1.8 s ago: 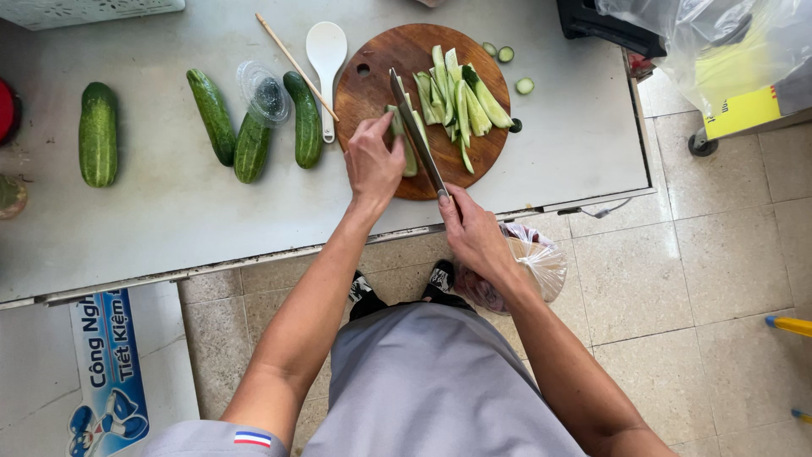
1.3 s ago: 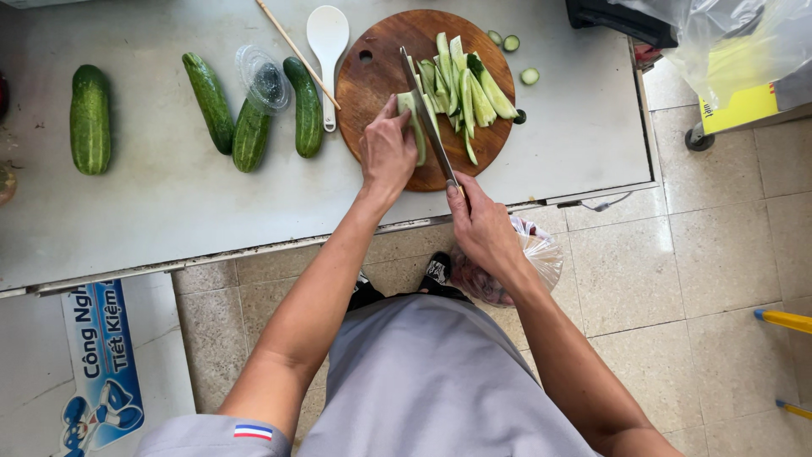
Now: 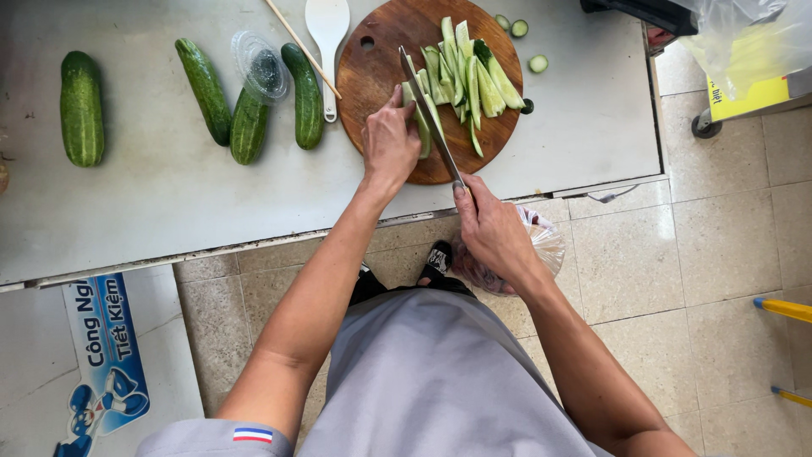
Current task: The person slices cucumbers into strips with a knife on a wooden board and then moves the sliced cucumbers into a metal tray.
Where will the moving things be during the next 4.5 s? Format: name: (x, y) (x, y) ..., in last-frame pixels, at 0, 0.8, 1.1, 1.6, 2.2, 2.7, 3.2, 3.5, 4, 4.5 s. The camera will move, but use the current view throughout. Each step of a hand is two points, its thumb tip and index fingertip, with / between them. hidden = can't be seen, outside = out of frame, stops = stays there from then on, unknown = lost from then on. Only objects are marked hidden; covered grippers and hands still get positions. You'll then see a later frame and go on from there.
cleaver with wooden handle: (438, 137) (440, 144) (439, 137) (440, 137) (437, 148) (447, 151) (435, 139) (432, 139) (438, 154) (438, 138)
left hand: (408, 121)/(414, 107) (403, 127)/(408, 105) (406, 128)/(410, 108) (409, 127)/(412, 97) (410, 134)/(411, 108) (409, 140)/(410, 109) (410, 137)/(413, 113) (412, 135)/(414, 113) (409, 137)/(414, 110) (417, 134)/(419, 115)
right hand: (457, 189)/(461, 177) (460, 193)/(461, 181) (457, 187)/(460, 176) (464, 192)/(465, 179) (459, 201)/(463, 191) (470, 207)/(472, 198) (458, 196)/(459, 187) (456, 197)/(457, 187) (464, 209)/(464, 198) (459, 194)/(460, 184)

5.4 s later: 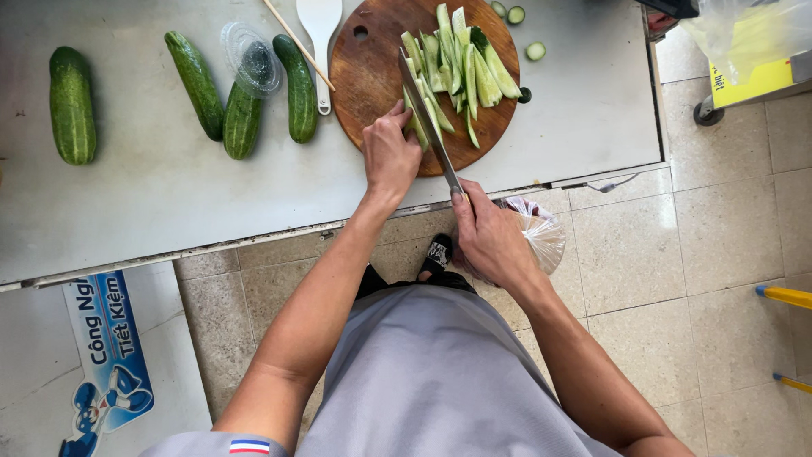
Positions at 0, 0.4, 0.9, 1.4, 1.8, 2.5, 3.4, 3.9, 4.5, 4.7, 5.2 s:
cleaver with wooden handle: (435, 138) (433, 143) (429, 127) (425, 130) (425, 122) (425, 141) (423, 136) (424, 130) (425, 134) (425, 140) (437, 153)
cut cucumber piece: (416, 118) (415, 119) (418, 122) (411, 119) (414, 114) (407, 115) (406, 116) (411, 113) (409, 114) (408, 117) (387, 106)
left hand: (417, 129)/(416, 111) (412, 131)/(417, 113) (413, 138)/(416, 113) (408, 127)/(411, 111) (404, 133)/(410, 111) (400, 130)/(405, 112) (403, 129)/(406, 114) (402, 135)/(410, 112) (406, 123)/(408, 108) (406, 124)/(408, 109) (384, 113)/(386, 99)
right hand: (460, 197)/(461, 186) (457, 200)/(458, 187) (450, 185)/(449, 170) (448, 188)/(449, 170) (447, 182)/(449, 171) (448, 197)/(450, 181) (445, 193)/(447, 176) (441, 185)/(441, 177) (442, 191)/(444, 176) (448, 205)/(449, 190) (454, 211)/(454, 201)

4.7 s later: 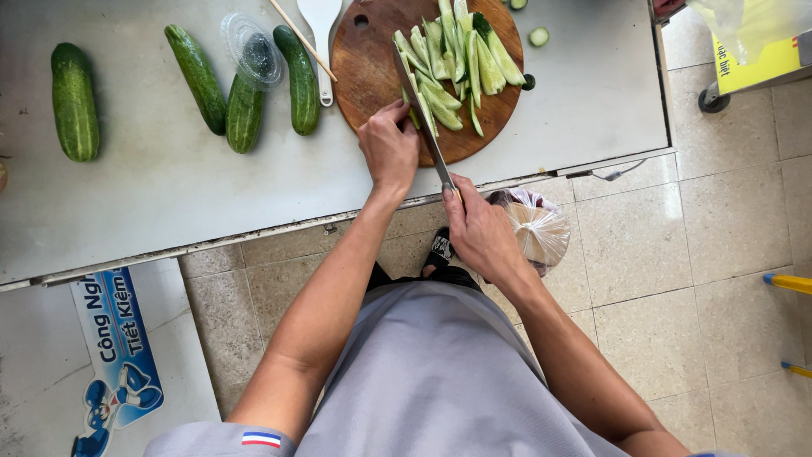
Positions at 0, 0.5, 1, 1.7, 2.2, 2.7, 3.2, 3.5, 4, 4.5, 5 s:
cleaver with wooden handle: (428, 132) (440, 144) (435, 81) (434, 135) (537, 134) (498, 213) (566, 326) (647, 386) outside outside outside
round wooden cutting board: (428, 71) (428, 71) (428, 71) (428, 71) (451, 126) (351, 205) outside outside outside outside outside
cut cucumber piece: (411, 109) (390, 99) hidden hidden hidden hidden hidden hidden hidden hidden hidden
pile of cucumber strips: (457, 63) (457, 63) (423, 54) (424, 55) (448, 65) (424, 93) (513, 233) (674, 307) outside outside outside
left hand: (409, 117)/(411, 102) (387, 107)/(389, 92) (396, 84)/(400, 51) (366, 30)/(376, 3) (322, 86)/(312, 82) (313, 126)/(323, 112) (365, 256)/(376, 242) (510, 300)/(519, 286) (785, 327)/(790, 316) outside outside
right hand: (452, 196)/(454, 182) (458, 203)/(459, 193) (442, 159)/(458, 119) (458, 217)/(467, 177) (512, 199)/(540, 159) (458, 261)/(495, 230) (516, 359)/(555, 340) (601, 409)/(633, 390) outside outside outside

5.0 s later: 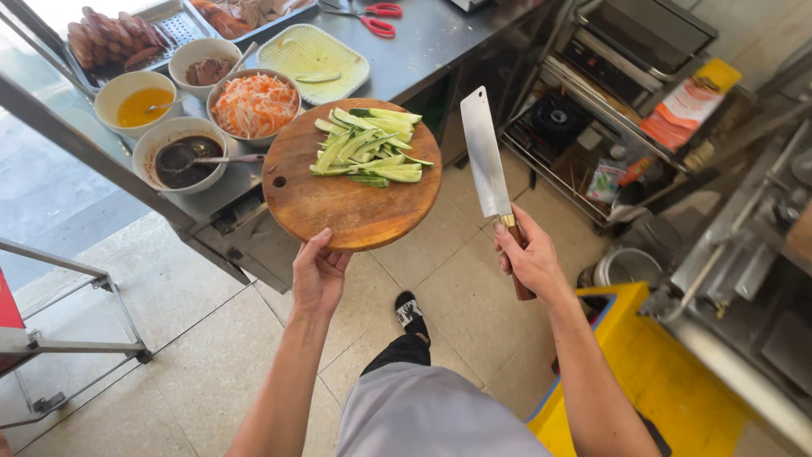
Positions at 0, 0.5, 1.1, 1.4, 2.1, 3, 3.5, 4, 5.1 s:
cleaver with wooden handle: (492, 185) (384, 18) (325, 15) (313, 16) outside (287, 186) (143, 348) outside outside
round wooden cutting board: (353, 174) (321, 55) (313, 31) (314, 26) (327, 42) (302, 215) (175, 348) outside outside
pile of cucumber strips: (368, 145) (318, 34) (284, 11) (275, 10) (285, 5) (285, 5) hidden hidden hidden
left hand: (324, 234)/(323, 224) (332, 124)/(327, 121) (347, 79)/(340, 83) (349, 72)/(339, 80) (372, 96)/(361, 104) (366, 254)/(352, 258) (269, 363)/(250, 369) outside outside
right hand: (496, 227)/(499, 205) (433, 39)/(416, 36) outside/(335, 2) outside/(320, 5) outside (325, 155)/(296, 160) (206, 290)/(164, 310) outside outside

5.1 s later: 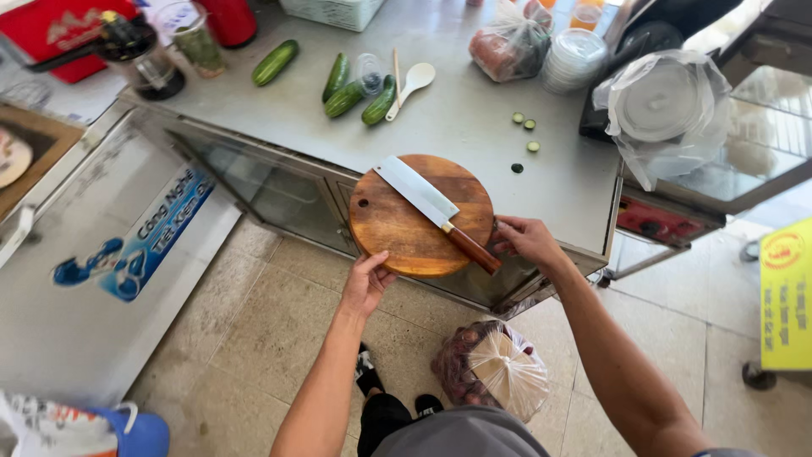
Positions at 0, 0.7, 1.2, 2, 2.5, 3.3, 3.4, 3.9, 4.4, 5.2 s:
cleaver with wooden handle: (431, 209) (429, 129) (419, 126) stops
round wooden cutting board: (421, 215) (423, 137) (416, 133) stops
round cucumber end pieces: (527, 133) (515, 131) (474, 180) (396, 273) (145, 437) hidden hidden hidden hidden hidden
thick green cucumber: (275, 62) (275, 62) (275, 62) (275, 62) (275, 62) (275, 62) (275, 62) (275, 62) (304, 96) (375, 85)
slim green cucumber: (336, 77) (336, 77) (336, 77) (336, 77) (336, 77) (336, 77) (336, 77) (336, 77) (336, 77) (361, 127)
dark curved cucumber: (381, 102) (381, 102) (381, 102) (381, 102) (381, 102) (381, 102) (381, 102) (381, 102) (381, 102) (417, 113)
clear plastic lid: (369, 72) (369, 72) (369, 72) (369, 72) (369, 72) (369, 72) (369, 72) (369, 72) (444, 133) (454, 93)
left hand: (382, 253)/(387, 247) (396, 180)/(387, 187) (395, 183)/(384, 198) (385, 250)/(401, 249) (96, 453)/(103, 446) outside (21, 331)/(44, 310) (289, 138)/(292, 128) (311, 109)/(294, 95) (395, 100)/(385, 89)
right hand: (502, 225)/(495, 219) (506, 118)/(509, 102) (484, 207)/(486, 195) (373, 263)/(363, 253) (194, 358)/(183, 342) (77, 316)/(68, 298) (120, 256)/(116, 237) (399, 121)/(427, 105) (448, 120)/(480, 117) (397, 106)/(430, 96)

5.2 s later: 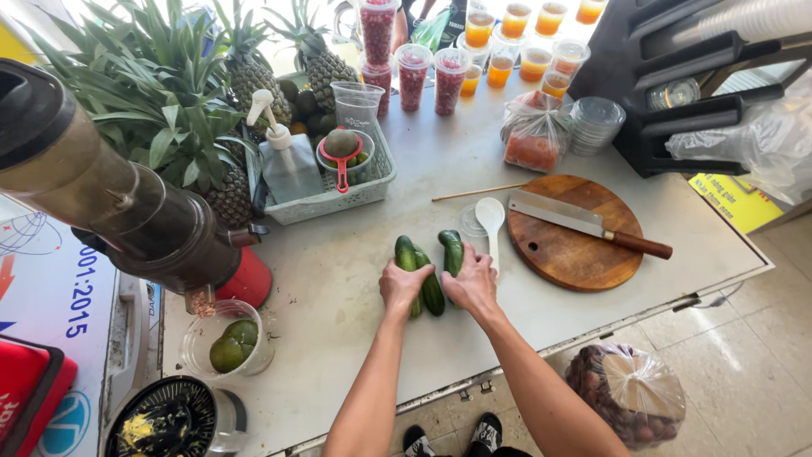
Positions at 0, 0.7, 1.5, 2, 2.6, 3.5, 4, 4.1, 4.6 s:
thick green cucumber: (407, 269) (549, 361) outside outside outside outside outside outside outside
slim green cucumber: (457, 357) (588, 368) outside outside outside outside outside outside outside
striped green cucumber: (430, 283) (588, 346) outside outside outside outside outside outside outside
dark curved cucumber: (453, 258) (676, 373) outside outside outside outside outside outside outside
left hand: (433, 266)/(407, 263) (564, 347)/(589, 336) outside outside outside outside outside outside outside
right hand: (447, 271)/(465, 240) (634, 391)/(651, 344) outside outside outside outside outside outside outside

